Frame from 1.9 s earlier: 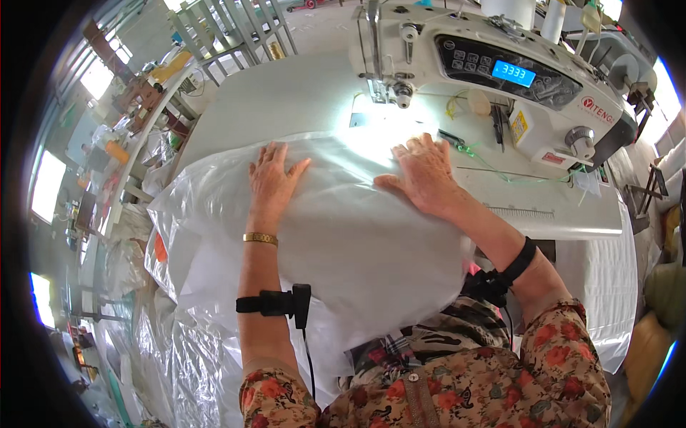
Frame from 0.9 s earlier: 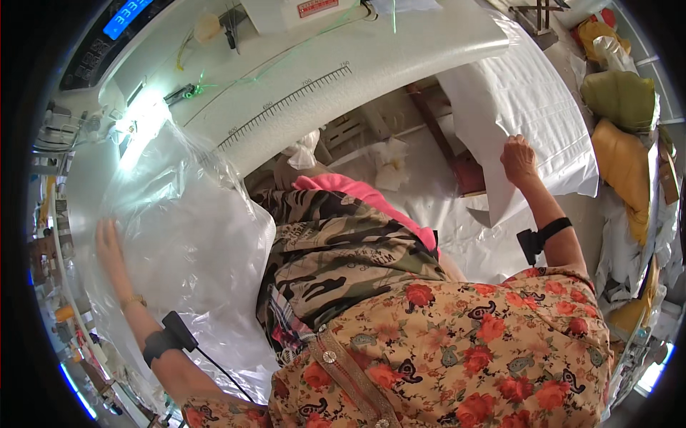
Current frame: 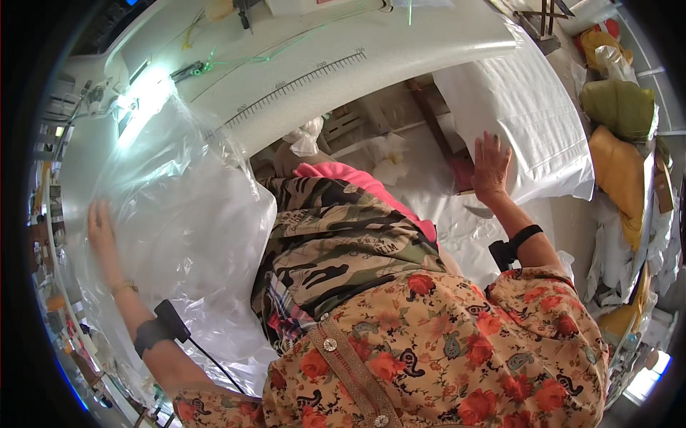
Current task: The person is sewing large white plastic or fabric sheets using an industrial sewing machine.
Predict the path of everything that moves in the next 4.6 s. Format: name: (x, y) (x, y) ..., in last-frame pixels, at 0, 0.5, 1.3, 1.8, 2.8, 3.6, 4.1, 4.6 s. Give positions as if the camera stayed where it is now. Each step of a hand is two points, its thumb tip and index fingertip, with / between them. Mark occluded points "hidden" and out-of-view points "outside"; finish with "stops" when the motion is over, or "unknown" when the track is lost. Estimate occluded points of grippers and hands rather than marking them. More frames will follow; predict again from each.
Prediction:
clear plastic sheet: (177, 230) (187, 218) (178, 224) (177, 227) (177, 223) (179, 217) stops
white woven plastic sheet: (518, 123) (517, 117) (523, 125) (518, 125) (518, 126) (527, 120) (520, 119) (569, 84)
right hand: (475, 174)/(482, 138) (523, 158)/(523, 158) (483, 124)/(486, 126) (524, 175)/(529, 166) (548, 152)/(549, 151) (615, 98)/(613, 101) (541, 145)/(546, 141) unknown

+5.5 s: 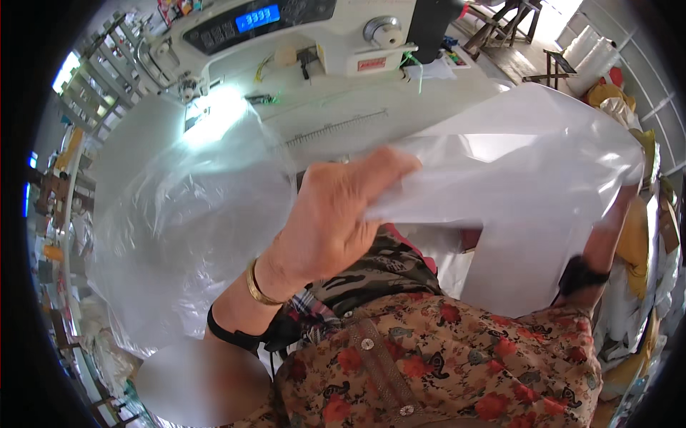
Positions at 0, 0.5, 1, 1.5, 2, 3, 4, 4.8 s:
white woven plastic sheet: (514, 166) (391, 172) (228, 278) (242, 288) (214, 291) (159, 345) (188, 315) (162, 284)
white woven plastic sheet: (514, 267) (558, 246) (537, 194) (513, 180) (517, 172) stops
left hand: (398, 204)/(400, 159) (188, 175)/(186, 160) (360, 391)/(373, 374) outside (367, 418)/(383, 393) (216, 390)/(198, 388) (291, 422)/(275, 425) (173, 181)/(169, 160)
right hand: (564, 197)/(565, 180) (639, 185)/(644, 187) (644, 193)/(645, 197) (512, 138)/(509, 113) (449, 298)/(413, 260) unknown

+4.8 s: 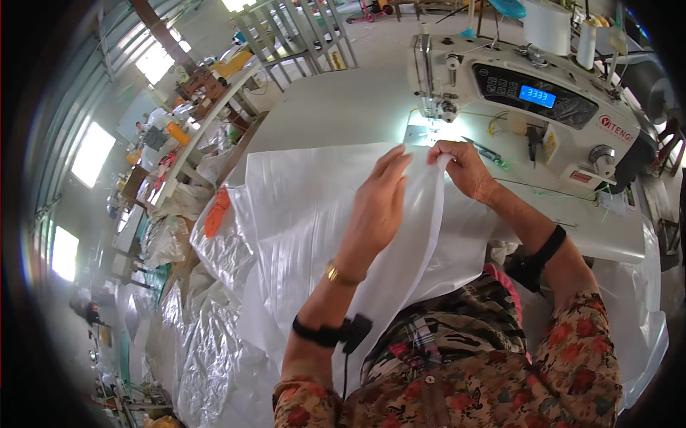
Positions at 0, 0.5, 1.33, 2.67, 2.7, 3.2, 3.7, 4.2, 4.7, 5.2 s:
clear plastic sheet: (456, 241) (470, 215) (473, 225) (458, 282) (457, 282) (436, 289) hidden hidden hidden hidden
white woven plastic sheet: (322, 251) (342, 243) (342, 245) (334, 262) (334, 262) (326, 266) (319, 256) (324, 262) (324, 262) (355, 277)
left hand: (399, 182)/(403, 162) (446, 179)/(440, 164) (437, 171)/(431, 168) (435, 201)/(428, 202) (435, 200)/(428, 202) (426, 200)/(421, 203) (413, 168)/(407, 172) (424, 179)/(417, 186) (420, 183)/(412, 190) (409, 160)/(394, 165)
right hand: (446, 163)/(430, 161) (485, 161)/(478, 151) (464, 166)/(470, 160) (441, 222)/(460, 210) (442, 222)/(461, 211) (427, 238)/(457, 222) (421, 229)/(437, 212) (449, 183)/(450, 176) (429, 184)/(430, 191) (456, 173)/(471, 196)

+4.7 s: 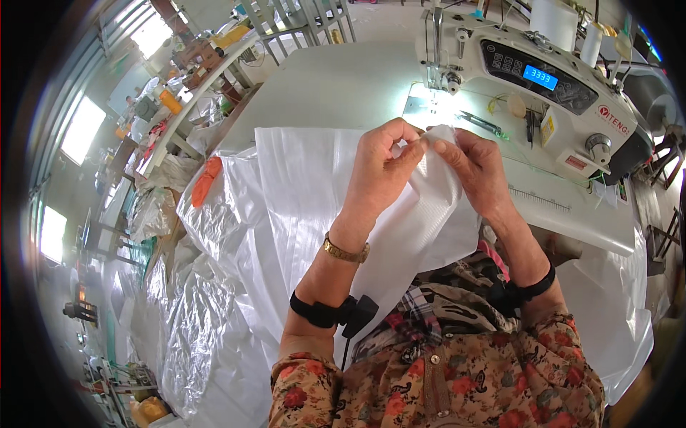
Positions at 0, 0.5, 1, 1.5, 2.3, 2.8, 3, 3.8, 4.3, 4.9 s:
white woven plastic sheet: (322, 219) (353, 235) (366, 236) (376, 240) (387, 250) (385, 242) (382, 245) (378, 238) (397, 234) (411, 228)
left hand: (425, 144)/(416, 151) (415, 120)/(400, 125) (431, 116)/(406, 106) (484, 142)/(448, 141) (466, 143)/(448, 156) (454, 144)/(440, 157) (447, 147)/(438, 162) (437, 125)/(422, 134) (435, 129)/(424, 137) (434, 113)/(423, 119)
right hand: (433, 145)/(433, 154) (462, 134)/(475, 159) (491, 127)/(492, 140) (486, 137)/(489, 136) (470, 174)/(464, 171) (464, 190)/(465, 154) (459, 196)/(460, 147) (453, 196)/(453, 156) (449, 192)/(450, 160) (448, 191)/(452, 157)

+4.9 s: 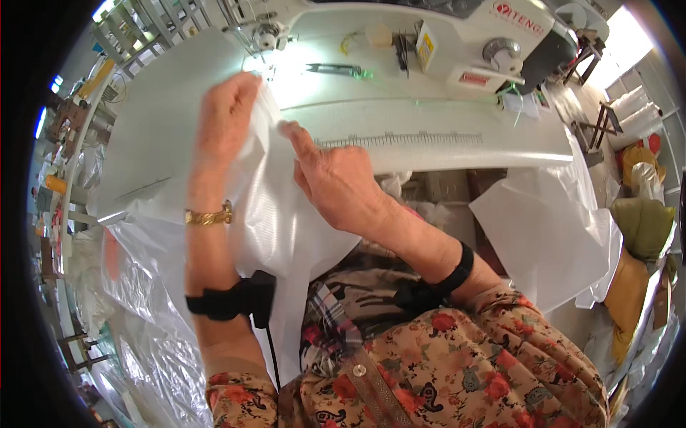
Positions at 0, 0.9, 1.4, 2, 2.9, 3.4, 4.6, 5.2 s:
white woven plastic sheet: (279, 235) (235, 290) (240, 266) (246, 238) (229, 227) (254, 233) (251, 213) (246, 212)
left hand: (259, 83)/(250, 96) (235, 86)/(217, 109) (262, 74)/(232, 108) (281, 81)/(260, 95) (278, 97)/(269, 95) (275, 121)/(270, 95) (272, 95)/(269, 94) (271, 104)/(266, 105)
right hand: (308, 171)/(297, 128) (255, 119)/(256, 150) (277, 114)/(278, 94) (295, 108)/(293, 91) (297, 106)/(289, 99) (288, 98)/(287, 94) (283, 61)/(292, 68) (283, 60)/(297, 73)

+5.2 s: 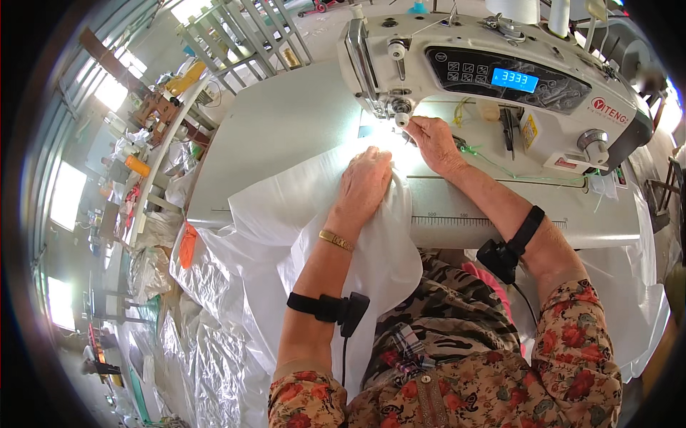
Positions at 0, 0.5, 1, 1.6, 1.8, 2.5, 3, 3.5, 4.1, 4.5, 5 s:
clear plastic sheet: hidden hidden (391, 211) (364, 212) (361, 211) (334, 200) (327, 198) (372, 223) (334, 249) (326, 246) (327, 246)
white woven plastic sheet: (354, 257) (357, 257) (328, 274) (317, 276) (318, 276) (314, 270) (303, 280) (338, 293) (308, 308) (316, 310) (317, 330)
left hand: (389, 164)/(383, 163) (387, 156)/(380, 144) (315, 201)/(291, 178) (302, 188)/(287, 164) (301, 188)/(287, 164) (299, 188)/(286, 165) (300, 188)/(286, 165) (290, 196)/(278, 177) (349, 328)/(339, 306) (307, 338)/(310, 325) (290, 337)/(289, 336)
right hand: (401, 123)/(413, 135) (401, 124)/(406, 131) (430, 256)/(427, 257) (373, 290)/(369, 295) (359, 301)/(353, 297) (330, 341)/(323, 339) (336, 373)/(332, 374) (472, 300)/(466, 304) (410, 321)/(407, 313) (359, 270)/(359, 269) (387, 367)/(387, 369)

